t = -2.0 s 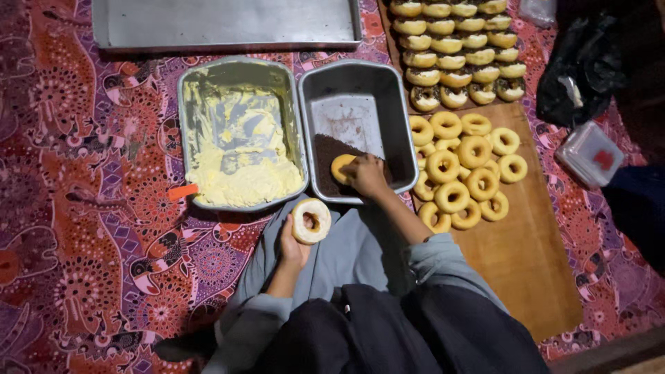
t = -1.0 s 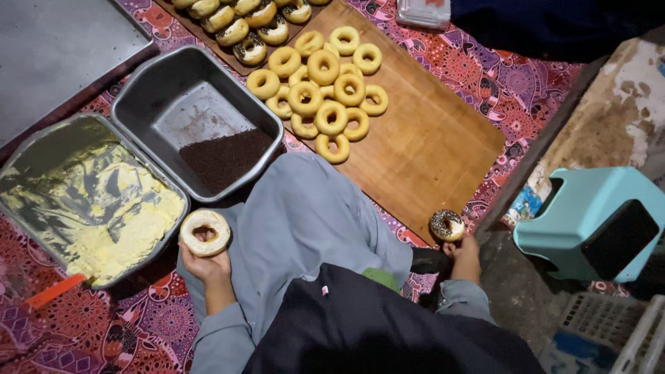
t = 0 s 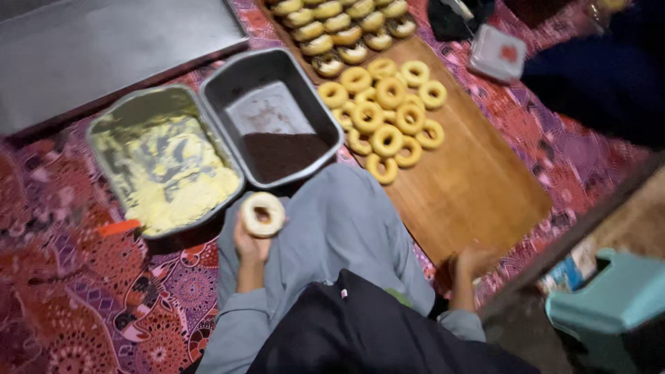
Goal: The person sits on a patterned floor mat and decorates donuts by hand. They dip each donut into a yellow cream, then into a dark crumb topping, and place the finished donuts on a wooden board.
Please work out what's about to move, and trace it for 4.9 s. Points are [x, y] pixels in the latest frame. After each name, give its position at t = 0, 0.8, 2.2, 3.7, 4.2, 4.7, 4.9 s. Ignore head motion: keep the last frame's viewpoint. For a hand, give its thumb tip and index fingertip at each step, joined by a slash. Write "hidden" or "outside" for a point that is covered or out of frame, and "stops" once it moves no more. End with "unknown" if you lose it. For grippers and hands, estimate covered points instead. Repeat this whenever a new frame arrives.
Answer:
ring donut: [263, 215] [269, 152] [485, 237] [478, 236] stops
ring donut: [409, 117] [409, 117] [409, 117] [350, 141] [193, 224] [160, 232] [173, 182]
ring donut: [387, 140] [387, 140] [387, 140] [340, 159] [196, 236] [189, 242] [187, 231]
left hand: [239, 214]/[255, 204] [233, 201]/[251, 193] [239, 201]/[254, 190] [253, 209]/[261, 190] [171, 242]/[182, 224] [158, 247]/[169, 226] [155, 247]/[161, 225]
right hand: [484, 234]/[492, 236] [274, 162]/[265, 158] [514, 230]/[506, 226] [339, 152]/[356, 125] [207, 240]/[193, 223] [179, 239]/[162, 234] [173, 197]/[161, 186]

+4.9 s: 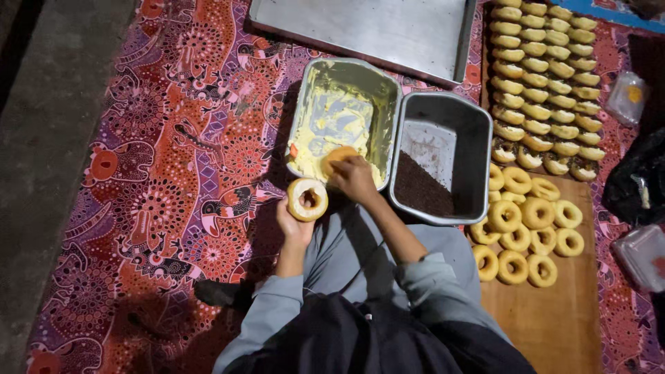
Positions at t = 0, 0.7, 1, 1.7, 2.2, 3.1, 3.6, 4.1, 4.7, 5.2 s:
ring donut: [340, 162] [356, 203] [426, 175] [496, 248] outside outside stops
ring donut: [308, 199] [329, 199] [369, 220] [360, 219] [359, 214] [369, 223] [401, 217] [414, 188] [573, 326] outside
left hand: [284, 195]/[299, 182] [310, 192]/[328, 183] [348, 209]/[365, 205] [342, 209]/[359, 204] [346, 203]/[361, 202] [354, 213]/[373, 211] [379, 207]/[396, 218] [381, 202]/[397, 213] [371, 205]/[392, 211] [375, 201]/[390, 207]
right hand: [333, 174]/[333, 160] [363, 230]/[358, 211] [425, 180]/[431, 170] [506, 262]/[505, 250] outside outside [421, 211]/[410, 207] [414, 196]/[416, 188] [596, 342]/[599, 330] outside

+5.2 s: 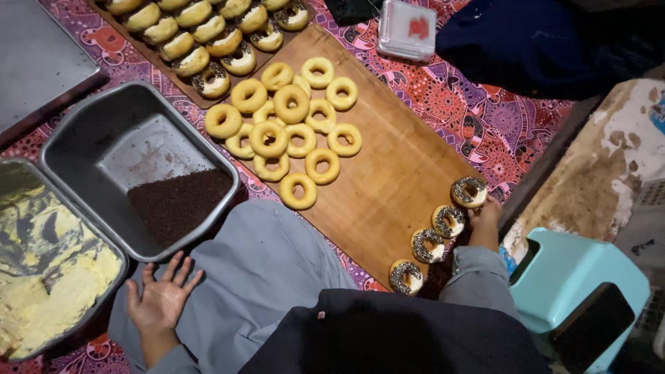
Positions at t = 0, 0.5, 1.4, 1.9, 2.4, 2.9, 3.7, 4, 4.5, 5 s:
ring donut: [322, 166] [322, 166] [306, 186] [151, 252] [63, 293] [53, 313] [54, 301] [85, 272] [182, 181] [187, 195]
ring donut: [298, 191] [298, 191] [301, 198] [144, 287] [94, 328] [91, 321] [103, 306] [99, 300] [164, 268] [163, 265]
left hand: [123, 279]/[151, 262] [128, 276]/[153, 259] [147, 280]/[169, 260] [107, 304]/[132, 270] [71, 358]/[78, 331] [67, 353]/[77, 319] [76, 333]/[83, 303] [66, 329]/[83, 294] [133, 283]/[154, 258] [133, 281]/[151, 256]
right hand: [485, 190]/[489, 184] [498, 181]/[484, 177] [307, 190]/[322, 184] [154, 279]/[147, 250] [74, 289]/[54, 292] [70, 317]/[51, 312] [80, 316]/[52, 302] [108, 287]/[78, 278] [184, 183]/[180, 173] [203, 181]/[191, 178]

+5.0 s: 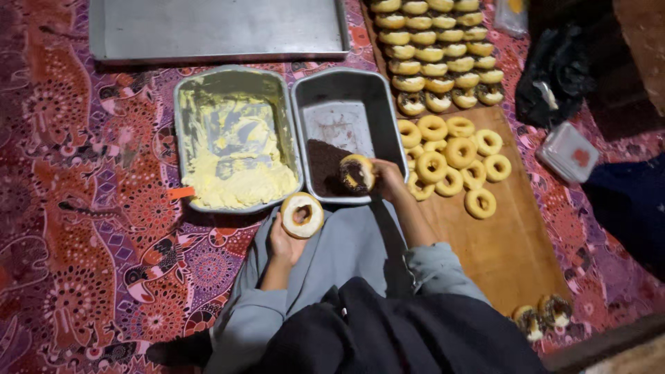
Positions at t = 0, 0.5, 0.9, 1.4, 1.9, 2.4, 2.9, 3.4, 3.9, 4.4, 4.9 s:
ring donut: [357, 173] [471, 276] [486, 330] [477, 337] [477, 337] [477, 337] [477, 337] [477, 337] [477, 337] hidden hidden
ring donut: [302, 215] [297, 220] [301, 223] [323, 235] [356, 154] [351, 170] [468, 251] [469, 304] [471, 306] hidden hidden
ring donut: [480, 203] [480, 203] [480, 203] [480, 203] [480, 203] [480, 203] [480, 203] [480, 203] [480, 203] [481, 200] [423, 168]
ring donut: [431, 166] [431, 166] [431, 166] [431, 166] [431, 166] [431, 166] [431, 166] [431, 166] [431, 166] [431, 166] [416, 173]
left hand: [277, 214]/[297, 203] [271, 215]/[289, 207] [278, 222]/[295, 216] [303, 222]/[327, 222] [294, 203]/[321, 208] [294, 202]/[322, 205] [293, 205]/[323, 206] [296, 209]/[320, 204] [295, 208]/[320, 203] [287, 210]/[315, 209] [291, 205]/[316, 205]
right hand: [373, 170]/[361, 162] [487, 286]/[491, 275] [494, 339]/[507, 330] [443, 255]/[440, 243] [360, 159]/[360, 156] [359, 164]/[353, 163] [488, 263]/[487, 251] [488, 314]/[495, 305] [475, 309]/[503, 296] [486, 200]/[500, 212] [425, 168]/[442, 165]

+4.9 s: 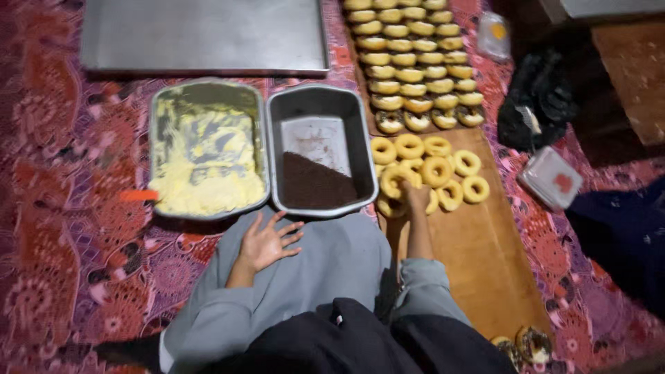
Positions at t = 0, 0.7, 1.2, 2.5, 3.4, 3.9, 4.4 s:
ring donut: [401, 181] [257, 193] [188, 193] [228, 208] [243, 204] [315, 178] [356, 187]
ring donut: [393, 185] [237, 224] [197, 234] [208, 235] [230, 211] [275, 222] [273, 222]
left hand: [258, 212]/[284, 213] [234, 230]/[224, 221] [171, 242]/[186, 224] [177, 237]/[198, 220] [209, 215]/[231, 201] [250, 221]/[269, 210] [250, 221]/[269, 210]
right hand: [401, 180]/[419, 178] [264, 191]/[261, 185] [199, 211]/[186, 196] [228, 227]/[222, 209] [242, 239]/[239, 203] [313, 180]/[313, 167] [376, 186]/[367, 180]

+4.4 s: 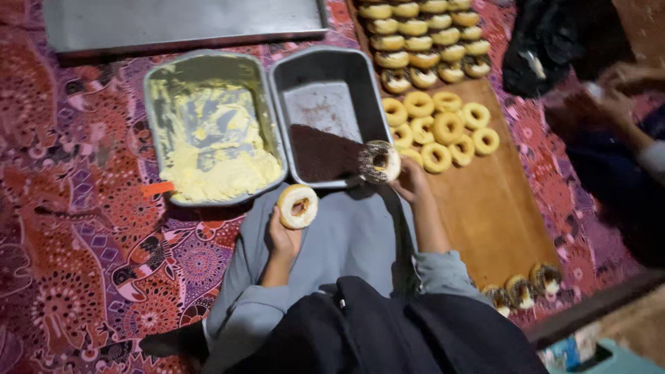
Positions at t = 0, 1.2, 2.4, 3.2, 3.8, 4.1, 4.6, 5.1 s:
ring donut: [379, 162] [454, 270] stops
ring donut: [297, 206] [329, 224] [425, 193] [448, 251] [448, 251] [446, 251] hidden hidden
ring donut: [435, 157] [435, 157] [435, 157] [435, 157] [435, 157] [435, 157] [435, 157] [422, 177]
ring donut: [409, 161] [409, 161] [409, 161] [409, 161] [409, 161] [409, 161] [409, 161] [418, 184]
left hand: [275, 207]/[291, 194] [307, 205]/[325, 204] [273, 198]/[294, 194] [271, 201]/[294, 195] [273, 201]/[297, 194] [274, 201]/[298, 194] stops
right hand: [400, 159]/[390, 154] [406, 231]/[392, 218] [447, 199]/[441, 184] [474, 278]/[495, 261] [445, 281]/[477, 253] [436, 266]/[463, 241] [416, 176]/[437, 163] [429, 177]/[442, 163]

